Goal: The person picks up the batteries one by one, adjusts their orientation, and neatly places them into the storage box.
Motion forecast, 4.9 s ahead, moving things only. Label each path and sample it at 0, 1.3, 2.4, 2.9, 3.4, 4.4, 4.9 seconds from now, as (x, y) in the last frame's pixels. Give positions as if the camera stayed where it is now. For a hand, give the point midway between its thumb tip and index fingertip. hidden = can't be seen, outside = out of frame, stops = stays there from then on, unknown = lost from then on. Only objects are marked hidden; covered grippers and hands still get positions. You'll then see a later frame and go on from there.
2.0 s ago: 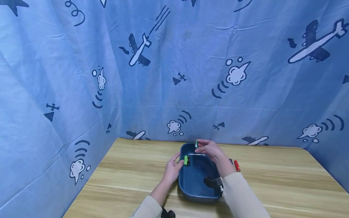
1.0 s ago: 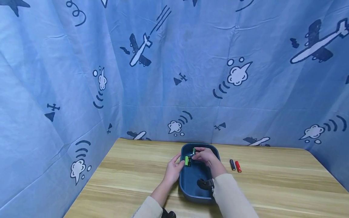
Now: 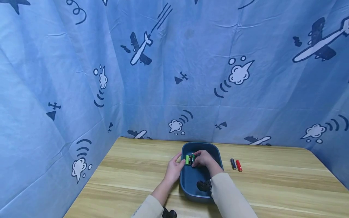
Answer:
red battery: (239, 165) (239, 165) (239, 165) (239, 165) (240, 166) (241, 158) (236, 153)
right hand: (199, 160) (204, 152) (242, 164) (243, 167) (243, 167) (246, 159) (240, 154)

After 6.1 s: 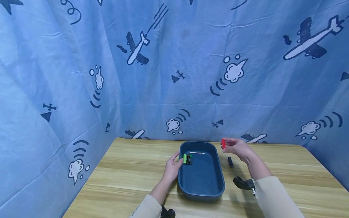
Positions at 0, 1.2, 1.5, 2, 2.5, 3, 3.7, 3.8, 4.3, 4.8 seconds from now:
red battery: (224, 144) (213, 141) (210, 142) (206, 142) (201, 142) (197, 145) (195, 151) (194, 152) (195, 158) (194, 159)
right hand: (227, 144) (217, 142) (215, 142) (211, 142) (206, 143) (202, 146) (200, 151) (199, 153) (200, 159) (199, 160)

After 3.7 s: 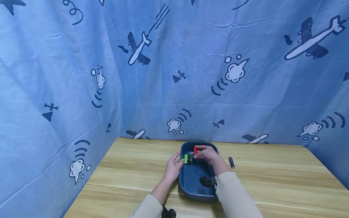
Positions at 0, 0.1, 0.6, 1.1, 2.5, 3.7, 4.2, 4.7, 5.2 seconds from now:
red battery: (196, 151) (195, 152) (196, 158) stops
dark blue battery: (232, 162) (232, 162) (232, 162) (232, 162) (232, 162) (232, 163) (233, 163) (235, 156) (230, 152)
right hand: (201, 151) (200, 153) (201, 159) (200, 160) (220, 143) (237, 163) (237, 163) (240, 158) (235, 154)

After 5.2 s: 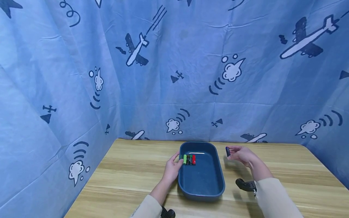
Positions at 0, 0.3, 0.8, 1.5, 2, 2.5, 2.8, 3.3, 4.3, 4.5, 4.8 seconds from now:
dark blue battery: (228, 151) (225, 147) (220, 145) (212, 144) (208, 144) (205, 144) (202, 145) (199, 148) (199, 153) stops
right hand: (233, 153) (230, 150) (224, 146) (217, 145) (212, 145) (209, 144) (207, 146) (204, 149) (204, 154) stops

